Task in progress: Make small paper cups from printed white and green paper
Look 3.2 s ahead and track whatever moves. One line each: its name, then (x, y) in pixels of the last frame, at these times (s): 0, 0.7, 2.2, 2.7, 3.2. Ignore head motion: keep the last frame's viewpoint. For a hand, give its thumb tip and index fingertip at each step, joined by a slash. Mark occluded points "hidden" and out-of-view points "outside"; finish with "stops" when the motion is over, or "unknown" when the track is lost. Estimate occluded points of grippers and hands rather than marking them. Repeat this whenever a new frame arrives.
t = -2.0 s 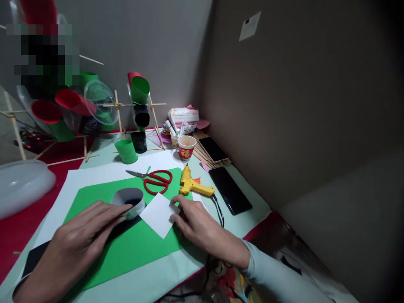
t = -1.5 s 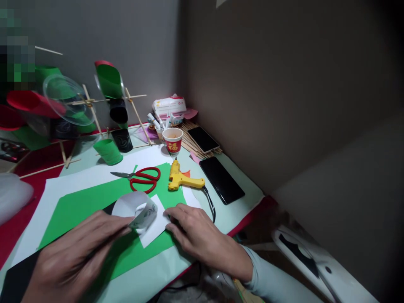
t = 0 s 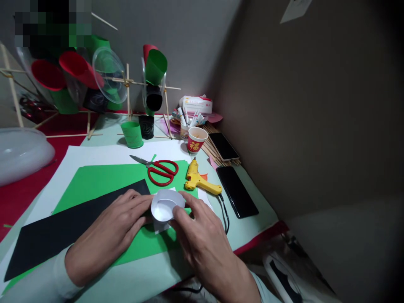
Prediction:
small white paper square: (163, 221) (163, 221) (165, 198) (166, 202) (163, 216)
left hand: (150, 215)/(163, 204) (159, 218)/(166, 201) unknown
right hand: (178, 222)/(169, 215) (182, 220)/(174, 214) (168, 237)/(171, 225) (176, 233)/(172, 233) (187, 211)/(174, 207)

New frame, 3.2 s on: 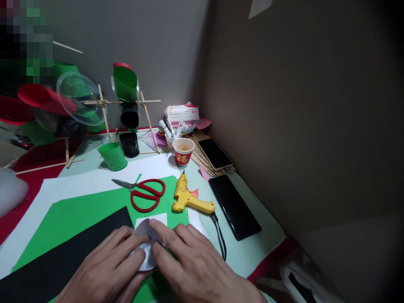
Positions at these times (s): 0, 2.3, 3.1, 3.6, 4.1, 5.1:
small white paper square: (153, 221) (153, 221) (153, 221) (170, 244) hidden hidden
printed white paper cup sleeve: (148, 244) (148, 236) hidden hidden (147, 239) (148, 238)
left hand: (140, 260)/(150, 263) (75, 253)/(107, 229) unknown
right hand: (164, 253)/(153, 244) (165, 252)/(157, 264) (190, 237)/(179, 229) (186, 237)/(174, 229) (162, 248)/(148, 204) (167, 249)/(145, 214)

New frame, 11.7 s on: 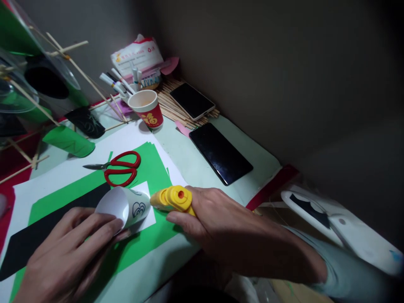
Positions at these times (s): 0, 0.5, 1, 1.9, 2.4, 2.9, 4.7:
yellow hot glue gun: (174, 199) (175, 210) (169, 225) (172, 203) (160, 189) (147, 175) (154, 243)
left hand: (103, 237)/(125, 226) (110, 237)/(126, 231) (116, 237)/(125, 236) (105, 235)/(126, 233) (109, 238)/(127, 229) (106, 242)/(127, 227) (95, 236)/(122, 240)
right hand: (170, 220)/(171, 219) (165, 226)/(167, 221) (162, 250)/(180, 244) (162, 217)/(166, 212) (151, 203)/(169, 207) (138, 190)/(160, 195) (145, 265)/(171, 253)

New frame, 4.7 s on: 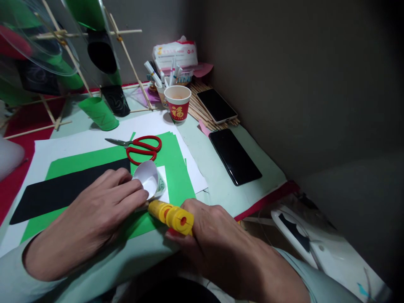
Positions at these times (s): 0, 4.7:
yellow hot glue gun: (172, 217) (199, 164)
right hand: (168, 231)/(184, 230) (196, 175)/(200, 188)

